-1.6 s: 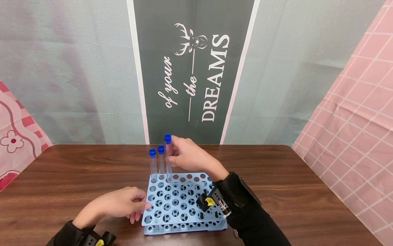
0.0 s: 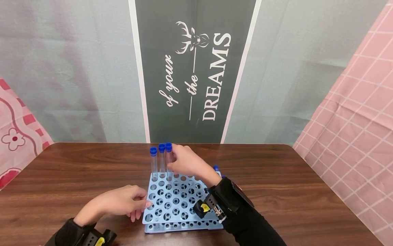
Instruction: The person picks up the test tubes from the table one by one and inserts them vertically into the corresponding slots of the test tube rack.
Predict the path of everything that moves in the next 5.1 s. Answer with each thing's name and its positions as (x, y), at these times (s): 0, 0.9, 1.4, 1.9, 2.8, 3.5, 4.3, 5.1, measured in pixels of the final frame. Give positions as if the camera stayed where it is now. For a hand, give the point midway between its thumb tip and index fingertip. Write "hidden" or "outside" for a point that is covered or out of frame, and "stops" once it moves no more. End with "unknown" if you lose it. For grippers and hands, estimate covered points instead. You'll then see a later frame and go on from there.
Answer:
right hand: (170, 163) (170, 167) (170, 168) (172, 168) (183, 166) (200, 168) (222, 167) (230, 170)

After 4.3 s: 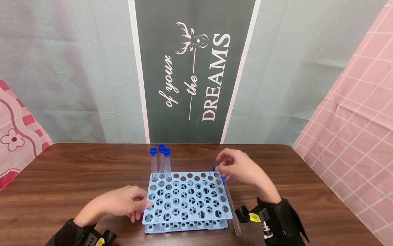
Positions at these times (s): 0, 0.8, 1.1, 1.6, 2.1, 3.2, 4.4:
right hand: (221, 167) (230, 170) (231, 173) (232, 179) (230, 185) (228, 187) (230, 190)

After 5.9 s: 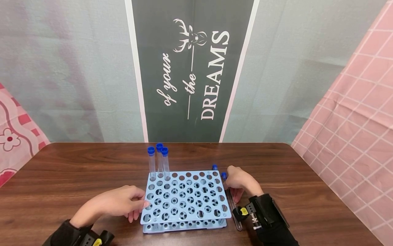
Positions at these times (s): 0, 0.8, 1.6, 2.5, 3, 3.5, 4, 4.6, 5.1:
clear test tube with blue cap: (232, 200) (233, 198) (235, 194) (233, 184) (233, 180) (232, 177) (232, 174) (232, 170) (232, 170)
right hand: (230, 189) (230, 187) (234, 181) (234, 169) (234, 166) (235, 165) stops

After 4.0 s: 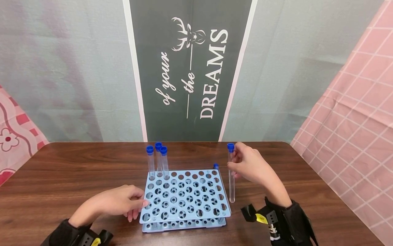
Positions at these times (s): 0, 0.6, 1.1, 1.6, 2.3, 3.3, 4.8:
clear test tube with blue cap: (232, 173) (231, 169) (231, 169) (231, 169) (230, 168) (230, 166) (224, 162)
right hand: (235, 163) (236, 161) (236, 162) (236, 162) (236, 160) (236, 159) (231, 153)

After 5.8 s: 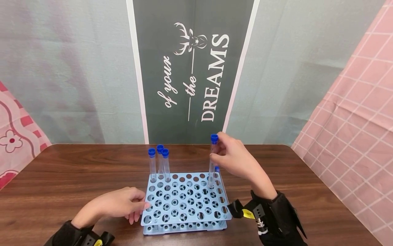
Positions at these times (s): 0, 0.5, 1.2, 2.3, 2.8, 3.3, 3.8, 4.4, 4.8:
clear test tube with blue cap: (212, 162) (204, 162) (198, 161) (190, 158) (184, 155) (180, 154) (178, 155) (176, 155) (175, 157)
right hand: (217, 154) (208, 153) (202, 152) (193, 148) (187, 147) (183, 146) (180, 146) (179, 147) (178, 150)

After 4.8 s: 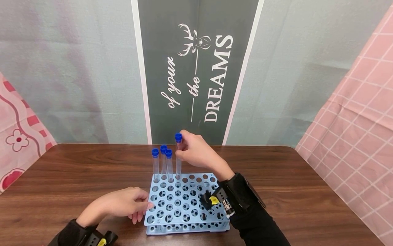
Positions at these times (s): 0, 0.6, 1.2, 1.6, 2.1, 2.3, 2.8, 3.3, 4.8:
right hand: (181, 151) (181, 155) (180, 159) (180, 160) (181, 162) (181, 162) (182, 163) (183, 165) (196, 174)

